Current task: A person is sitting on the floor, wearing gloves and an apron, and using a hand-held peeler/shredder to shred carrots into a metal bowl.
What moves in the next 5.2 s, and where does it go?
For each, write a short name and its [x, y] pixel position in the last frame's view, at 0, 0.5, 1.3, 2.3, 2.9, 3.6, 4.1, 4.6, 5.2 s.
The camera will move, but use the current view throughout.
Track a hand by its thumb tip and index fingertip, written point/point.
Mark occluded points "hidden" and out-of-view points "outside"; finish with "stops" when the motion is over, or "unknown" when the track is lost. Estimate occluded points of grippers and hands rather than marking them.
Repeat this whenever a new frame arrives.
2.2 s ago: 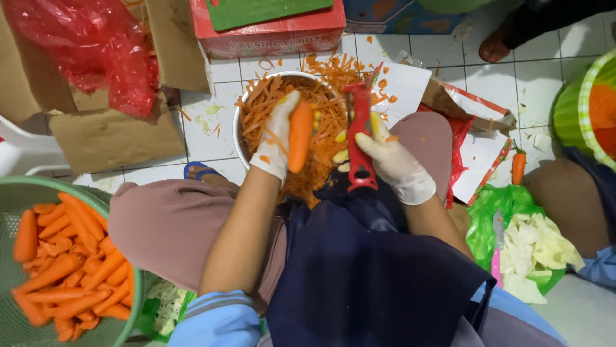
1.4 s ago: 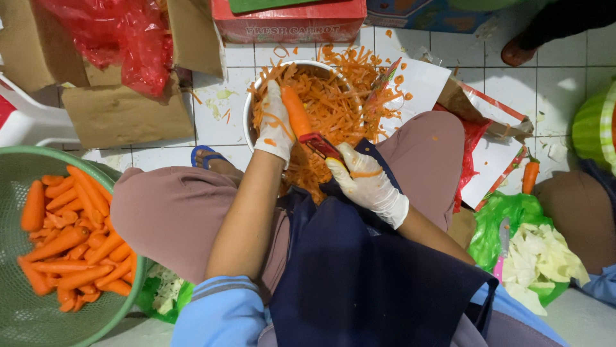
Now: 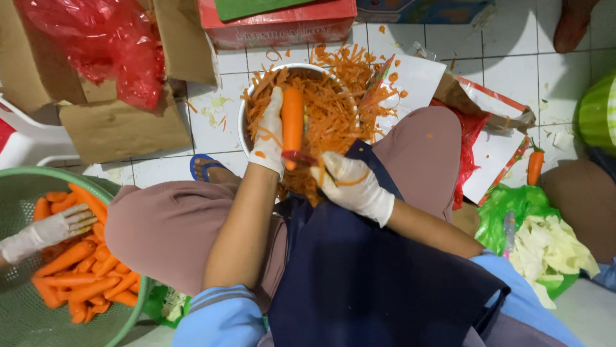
red hand-held peeler: [312, 164] [328, 125] [306, 164] [338, 91] [335, 97] [347, 83] [340, 91] [331, 109] [346, 87]
thick orange carrot: [293, 126] [292, 128] [293, 122] [303, 133] [298, 131] [300, 130] [303, 134] stops
left hand: [284, 93]/[297, 105] [289, 96]/[302, 103] [287, 96]/[299, 97] [302, 103]/[313, 110] [295, 106]/[306, 111] [293, 103]/[310, 96] [304, 103]/[315, 106] [296, 98]/[318, 111] [303, 105]/[324, 118]
right hand: [312, 174]/[324, 177] [325, 143]/[336, 134] [308, 181]/[321, 180] [340, 111]/[346, 101] [331, 113]/[338, 107] [346, 116]/[355, 100] [338, 109]/[349, 106] [326, 134]/[338, 128] [337, 106]/[355, 91]

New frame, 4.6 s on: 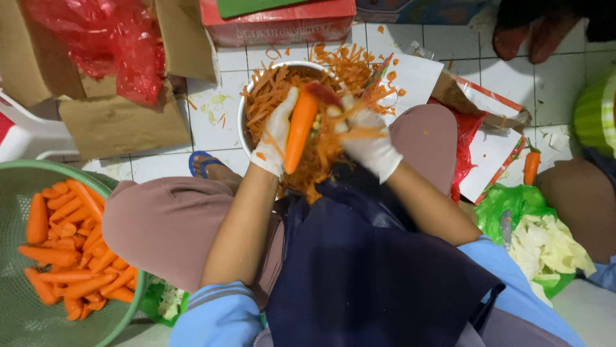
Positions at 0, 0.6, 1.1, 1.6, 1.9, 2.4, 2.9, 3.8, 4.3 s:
red hand-held peeler: [332, 101] [348, 81] [336, 99] [314, 147] [361, 76] [337, 114] [347, 107] [326, 118] [330, 131]
thick orange carrot: [301, 128] [305, 129] [304, 127] [302, 117] [312, 132] [311, 121] [307, 123] [298, 119] [294, 130]
left hand: [298, 89]/[319, 104] [305, 96]/[325, 110] [308, 97]/[322, 111] [295, 93]/[317, 108] [321, 114]/[329, 113] [324, 138]/[317, 111] [312, 129]/[318, 113] [305, 124]/[305, 118] [303, 134]/[300, 125]
right hand: [327, 127]/[339, 121] [339, 99]/[357, 85] [333, 122]/[342, 120] [336, 146]/[335, 139] [354, 97]/[362, 94] [338, 129]/[351, 117] [342, 127]/[348, 114] [325, 135]/[333, 125] [331, 145]/[339, 136]

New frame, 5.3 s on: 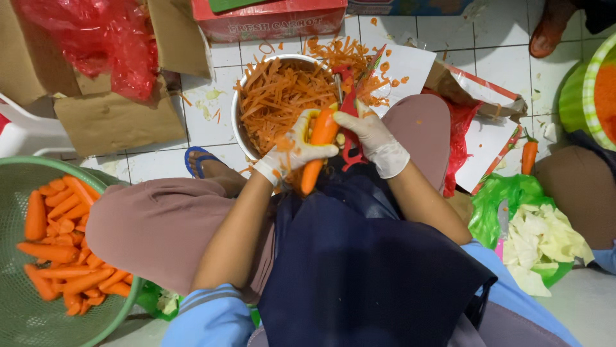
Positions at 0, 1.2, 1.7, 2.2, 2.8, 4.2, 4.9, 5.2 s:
red hand-held peeler: [349, 118] [346, 101] [348, 91] [348, 143] [345, 136] stops
thick orange carrot: [319, 147] [303, 122] [296, 112] [311, 122] [316, 129] [310, 135] stops
left hand: [336, 155]/[322, 119] [297, 132]/[302, 118] [298, 125]/[295, 113] [317, 148]/[303, 121] [322, 153]/[306, 135] [324, 152]/[298, 137] [320, 157]/[300, 131] [319, 157]/[299, 133]
right hand: [329, 122]/[335, 118] [341, 119]/[352, 106] [339, 104]/[348, 93] [334, 137]/[337, 139] [337, 136]/[339, 140] [335, 132]/[339, 138] [334, 131]/[338, 135] [335, 138]/[337, 142]

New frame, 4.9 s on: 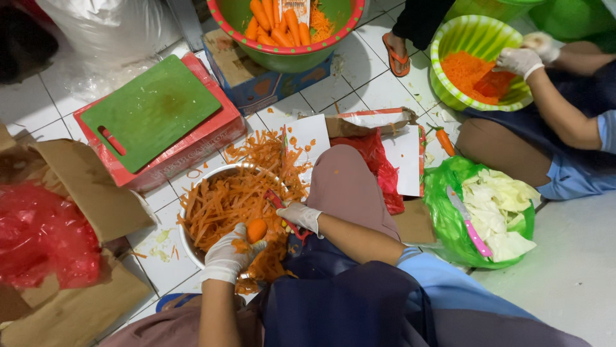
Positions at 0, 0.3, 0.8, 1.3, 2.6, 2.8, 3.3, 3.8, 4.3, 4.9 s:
red hand-held peeler: [286, 213] [286, 213] [285, 212] [286, 214] [281, 191] [274, 190] [264, 191] [265, 191] [269, 201] [282, 206]
thick orange carrot: [253, 233] [253, 233] [253, 234] [256, 236] [268, 219] [255, 215] [245, 218] [228, 225] [219, 220] [254, 241]
left hand: [270, 246]/[244, 233] [270, 247]/[244, 234] [269, 249]/[246, 239] [271, 249]/[249, 237] [289, 229]/[278, 211] [271, 229]/[252, 206] [253, 234]/[247, 215] [239, 237]/[234, 222] [241, 217]/[228, 213] [216, 240]/[248, 223]
right hand: [277, 213]/[285, 212] [281, 218]/[284, 220] [279, 218]/[285, 219] [279, 217]/[286, 219] [271, 216]/[273, 193] [270, 208]/[278, 190] [272, 207]/[275, 191] [271, 209]/[274, 194] [258, 220]/[269, 203] [266, 214]/[271, 216]

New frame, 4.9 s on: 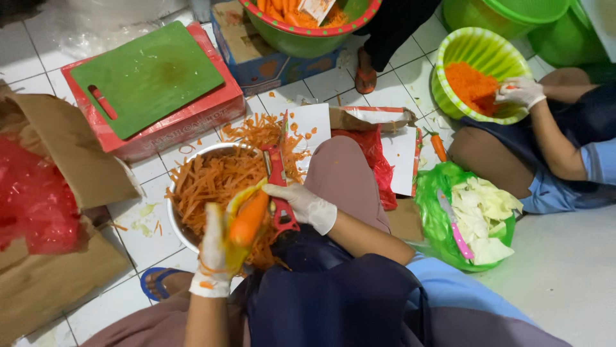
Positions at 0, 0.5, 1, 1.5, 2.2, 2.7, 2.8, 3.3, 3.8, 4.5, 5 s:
red hand-held peeler: [278, 188] [258, 190] [263, 168] [264, 177] [264, 180] [265, 184] [262, 179] [258, 180] [265, 182] [256, 201] [282, 173]
thick orange carrot: [249, 218] [248, 218] [232, 205] [243, 200] [234, 207] [232, 204] [233, 212] [230, 212] [235, 210] [216, 211] [240, 148]
left hand: [211, 213]/[245, 200] [267, 231]/[249, 211] [253, 219]/[237, 205] [251, 218]/[233, 195] [242, 223]/[230, 215] [238, 226]/[231, 218] [236, 227]/[230, 221] [237, 229]/[227, 219] [254, 216]/[239, 222] [222, 202]/[209, 210] [233, 201]/[230, 195]
right hand: [261, 194]/[265, 198] [257, 205]/[261, 188] [264, 191]/[271, 177] [265, 190]/[268, 178] [266, 195]/[270, 183] [266, 195]/[269, 188] [265, 191]/[268, 180] [258, 193]/[260, 186] [257, 195]/[265, 183] [252, 212]/[249, 214] [267, 161]/[265, 169]

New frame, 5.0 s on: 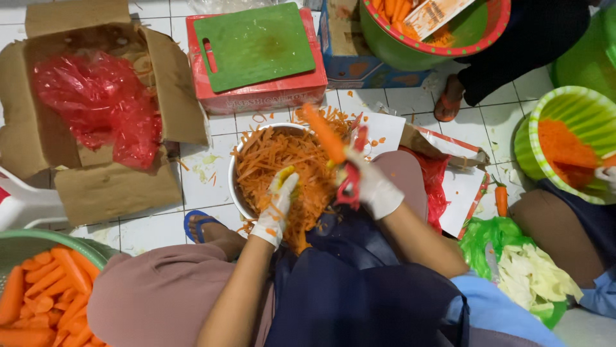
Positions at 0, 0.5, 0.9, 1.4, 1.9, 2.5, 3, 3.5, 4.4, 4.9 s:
red hand-held peeler: [353, 169] [427, 64] [450, 128] [443, 157] hidden hidden hidden hidden hidden hidden
slender orange carrot: hidden hidden hidden hidden hidden hidden hidden hidden [446, 183] [343, 204]
left hand: [297, 179]/[295, 172] [301, 182]/[302, 177] [299, 180]/[299, 172] [290, 183]/[288, 178] [294, 184]/[290, 179] [283, 199]/[281, 195] [296, 191]/[291, 188] [297, 191]/[293, 187] [332, 168]/[330, 160] [334, 164]/[317, 153]
right hand: [344, 153]/[338, 160] [431, 49]/[415, 58] [440, 121]/[435, 124] [426, 168]/[422, 173] [406, 181]/[410, 187] [406, 167]/[404, 180] [400, 173]/[402, 183] [403, 172]/[405, 185] [449, 186]/[442, 194] [351, 204]/[350, 209]

